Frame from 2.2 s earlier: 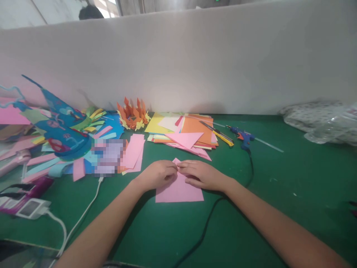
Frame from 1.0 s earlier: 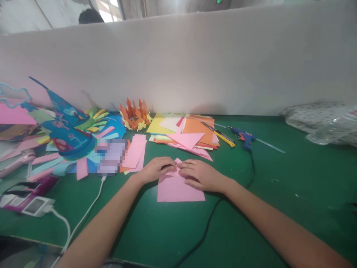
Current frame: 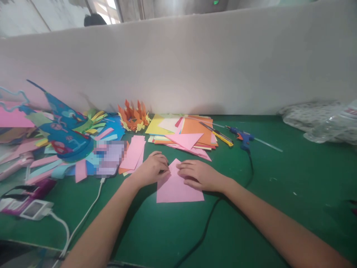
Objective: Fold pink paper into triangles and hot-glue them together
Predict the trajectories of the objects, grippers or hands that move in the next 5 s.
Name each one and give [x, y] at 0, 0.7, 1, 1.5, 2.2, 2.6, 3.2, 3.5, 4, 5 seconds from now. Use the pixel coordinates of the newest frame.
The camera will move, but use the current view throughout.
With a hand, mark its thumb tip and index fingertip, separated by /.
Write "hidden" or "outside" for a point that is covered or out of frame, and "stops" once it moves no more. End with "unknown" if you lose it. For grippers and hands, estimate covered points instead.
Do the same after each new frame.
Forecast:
left hand: [171, 172]/[169, 175] [172, 170]/[167, 173] [174, 177]/[173, 175] [177, 172]/[178, 173] [175, 171]/[180, 170] [175, 172]/[181, 168] [174, 171]/[180, 167] stops
right hand: [185, 181]/[179, 177] [186, 184]/[179, 180] [183, 180]/[181, 175] [190, 162]/[185, 157] [187, 166]/[185, 168] stops

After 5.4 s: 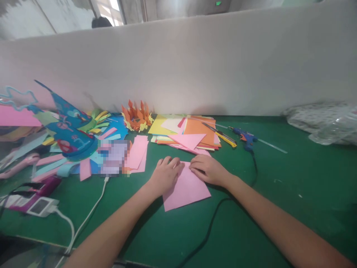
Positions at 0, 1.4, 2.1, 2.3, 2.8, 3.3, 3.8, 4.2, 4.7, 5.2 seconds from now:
left hand: [177, 172]/[184, 166] [176, 169]/[179, 164] [177, 170]/[179, 166] [183, 176]/[182, 166] [170, 165]/[172, 161] [167, 164]/[166, 163] [174, 165]/[174, 167] [173, 168]/[175, 171] [171, 168]/[173, 172] [170, 169]/[172, 174]
right hand: [193, 169]/[190, 170] [190, 167]/[189, 165] [187, 172]/[187, 174] [187, 173]/[189, 176] [188, 171]/[181, 165] [189, 172]/[180, 166] [193, 171]/[181, 164] stops

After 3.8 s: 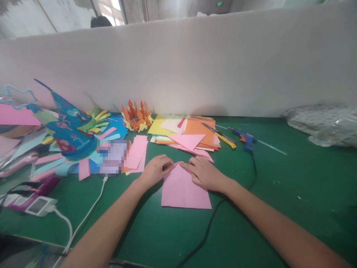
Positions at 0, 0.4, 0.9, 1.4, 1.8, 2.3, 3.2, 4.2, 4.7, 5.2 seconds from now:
left hand: [173, 166]/[173, 168] [172, 168]/[174, 171] [170, 169]/[172, 172] [169, 169]/[171, 174] [169, 170]/[172, 174] [172, 171]/[173, 176] [172, 171]/[174, 176] [174, 171]/[173, 177] [174, 170]/[173, 176] [170, 174]/[166, 180]

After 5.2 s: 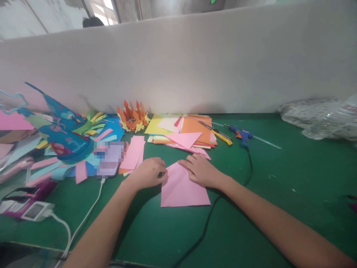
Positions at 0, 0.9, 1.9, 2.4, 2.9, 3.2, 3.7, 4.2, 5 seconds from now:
pink paper sheet: [183, 185] [183, 185] [185, 183] [183, 166] [178, 169] [178, 169] [175, 169] [172, 170] [174, 172]
left hand: [167, 173]/[164, 179] [180, 175]/[180, 174] [173, 174]/[180, 165] [173, 178]/[168, 176] [173, 182]/[166, 184] [174, 186]/[168, 186] [178, 184]/[174, 184] [178, 186]/[179, 176] [186, 188]/[183, 181]
right hand: [189, 169]/[179, 163] [190, 169]/[181, 161] [189, 165]/[184, 166] [179, 186]/[171, 176] [182, 180]/[178, 185] [181, 188]/[178, 191] [189, 182]/[181, 186] [197, 161]/[187, 162] [187, 165]/[180, 152]

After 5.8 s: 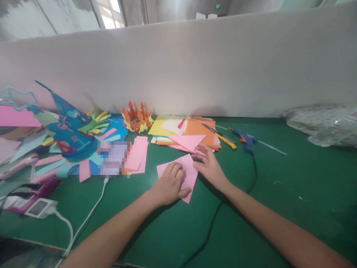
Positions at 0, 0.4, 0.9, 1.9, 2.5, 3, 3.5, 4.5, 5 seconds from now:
left hand: [190, 190]/[185, 178] [190, 190]/[189, 176] [191, 189]/[182, 169] [191, 187]/[178, 166] [190, 188]/[178, 165] [190, 188]/[180, 166] [191, 188]/[180, 167] [191, 189]/[186, 169] [191, 189]/[186, 169]
right hand: [194, 162]/[199, 144] [192, 164]/[195, 149] [190, 168]/[182, 163] [185, 179]/[178, 177] [187, 180]/[178, 177] [186, 181]/[178, 177] [185, 180]/[180, 178] [195, 171]/[195, 175] [198, 171]/[194, 174]

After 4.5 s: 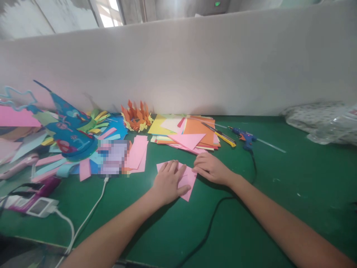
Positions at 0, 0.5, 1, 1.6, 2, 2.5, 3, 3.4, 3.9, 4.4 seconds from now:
left hand: [191, 187]/[186, 168] [190, 187]/[186, 167] [190, 186]/[186, 167] [166, 164]/[165, 151] [178, 172]/[174, 172] [179, 174]/[177, 177] [180, 174]/[177, 177] [180, 176]/[178, 177] [178, 183]/[181, 178] [178, 181]/[181, 178]
right hand: [194, 170]/[194, 173] [197, 169]/[194, 172] [190, 179]/[181, 173] stops

